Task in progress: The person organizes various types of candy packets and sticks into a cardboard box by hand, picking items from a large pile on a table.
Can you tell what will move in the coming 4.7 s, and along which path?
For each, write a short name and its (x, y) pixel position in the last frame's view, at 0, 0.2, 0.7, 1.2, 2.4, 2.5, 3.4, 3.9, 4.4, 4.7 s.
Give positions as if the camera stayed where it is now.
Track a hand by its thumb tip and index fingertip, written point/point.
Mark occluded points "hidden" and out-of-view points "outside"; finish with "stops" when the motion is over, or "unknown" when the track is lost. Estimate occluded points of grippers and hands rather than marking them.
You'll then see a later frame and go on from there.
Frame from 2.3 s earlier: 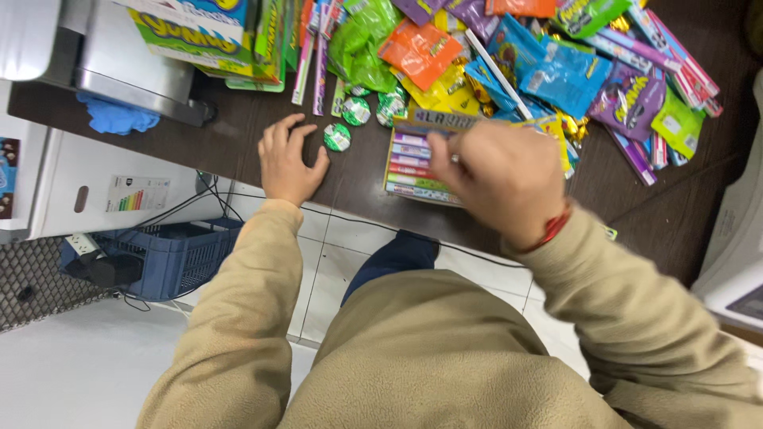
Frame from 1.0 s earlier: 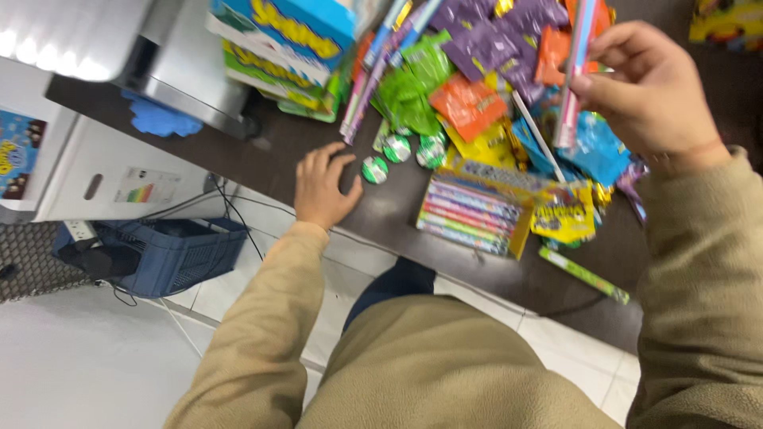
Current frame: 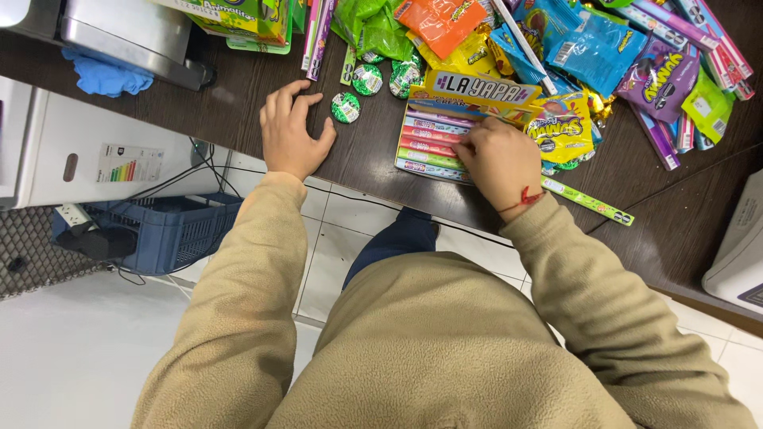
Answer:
green candy stick: (585, 200) (585, 200) (585, 200) (581, 196) (450, 140) (452, 140) stops
light blue candy stick: hidden hidden hidden hidden hidden hidden outside outside (478, 160) (454, 156)
right hand: (459, 150)/(468, 147) (458, 145)/(471, 139) (455, 142)/(464, 136) (569, 197)/(580, 174) (449, 148)/(457, 145) (448, 148)/(456, 146) (690, 71)/(701, 52) outside (513, 177)/(509, 164) (472, 171)/(479, 163)

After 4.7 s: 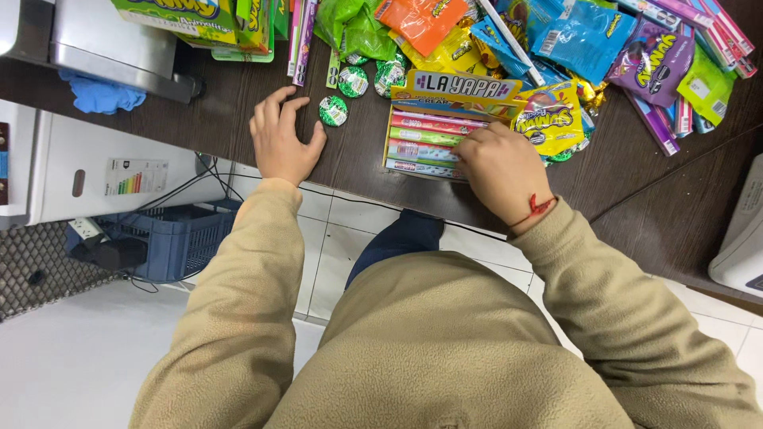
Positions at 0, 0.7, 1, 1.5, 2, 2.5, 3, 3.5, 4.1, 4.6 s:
purple candy stick: (680, 10) (680, 10) (680, 10) (680, 10) (680, 10) (680, 10) (680, 10) outside (560, 108) (439, 162)
right hand: (461, 166)/(467, 158) (450, 160)/(454, 153) (450, 161)/(453, 155) (452, 160)/(453, 155) (451, 161)/(453, 154) (451, 158)/(454, 147) (690, 89)/(692, 72) (700, 13)/outside (644, 120)/(638, 116) (478, 167)/(486, 159)

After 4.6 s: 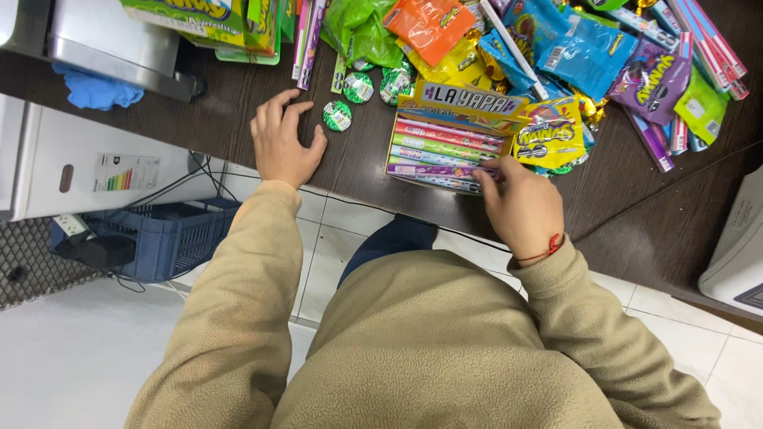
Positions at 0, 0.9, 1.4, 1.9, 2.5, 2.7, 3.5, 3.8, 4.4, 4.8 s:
red candy stick: hidden hidden hidden (699, 26) (696, 31) (716, 45) (438, 179) (441, 180) (434, 177) (433, 178)
right hand: (479, 178)/(487, 170) (452, 187)/(460, 159) (516, 150)/(526, 141) (708, 73)/(726, 52) (690, 57)/(709, 48) (712, 74)/(706, 63) (452, 190)/(456, 176) (465, 175)/(462, 175) (434, 181)/(441, 175) (431, 173)/(444, 175)

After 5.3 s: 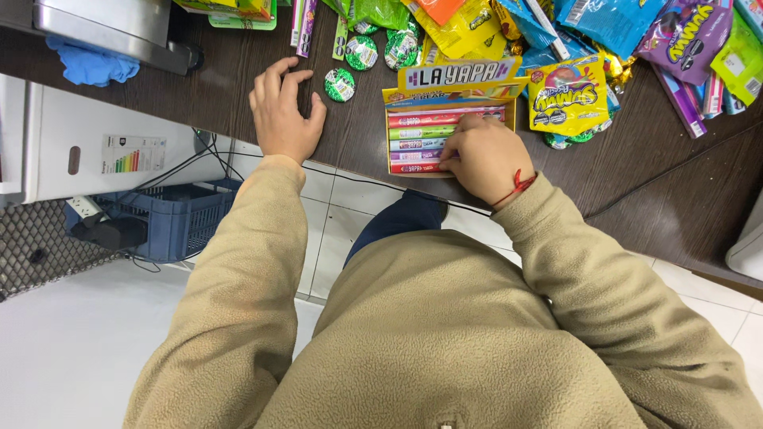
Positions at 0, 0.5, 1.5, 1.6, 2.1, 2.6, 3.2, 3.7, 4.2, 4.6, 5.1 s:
yellow La Yapa cardboard box: (452, 123) (452, 124) (454, 105) stops
red candy stick: (441, 168) (443, 167) (444, 146) stops
right hand: (441, 163)/(445, 160) (441, 164)/(445, 160) (445, 161)/(440, 142) (447, 161)/(439, 143) (448, 159)/(439, 140) (449, 157)/(440, 137) (449, 156)/(444, 138) (446, 157)/(442, 133) (443, 168)/(444, 126) (643, 98)/(687, 62) (603, 19)/outside

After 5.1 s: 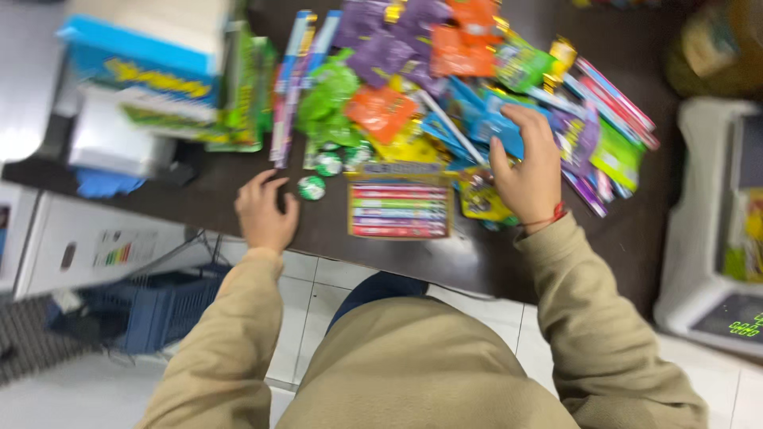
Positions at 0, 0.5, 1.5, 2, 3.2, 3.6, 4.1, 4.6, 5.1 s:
green candy stick: (311, 154) (311, 154) (320, 144) (414, 107) (398, 217) (393, 209) (396, 180) stops
right hand: (492, 140)/(498, 109) (302, 96)/(307, 86) (326, 146)/(315, 144) (449, 92)/(452, 85) (405, 220)/(406, 209) (394, 216)/(396, 210) (404, 189)/(401, 185) (410, 196)/(409, 192) (442, 215)/(435, 209)

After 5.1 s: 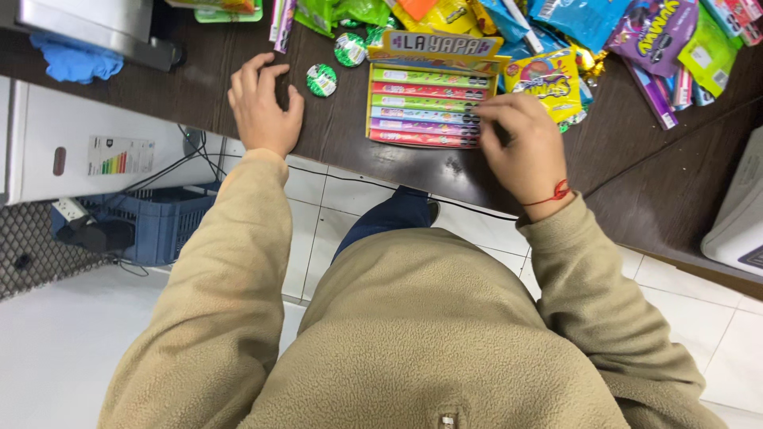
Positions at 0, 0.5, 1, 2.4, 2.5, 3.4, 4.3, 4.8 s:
light blue candy stick: hidden hidden hidden outside (598, 51) (425, 85) (434, 89) (434, 89)
purple candy stick: (652, 97) (652, 97) (652, 97) (652, 97) (652, 97) (652, 97) (652, 97) (624, 96)
right hand: (483, 121)/(475, 112) (475, 129)/(467, 121) (475, 137)/(468, 125) (714, 4)/outside (621, 70)/(634, 49) (435, 89)/(438, 90) (676, 93)/(682, 81) (605, 115)/(645, 112)

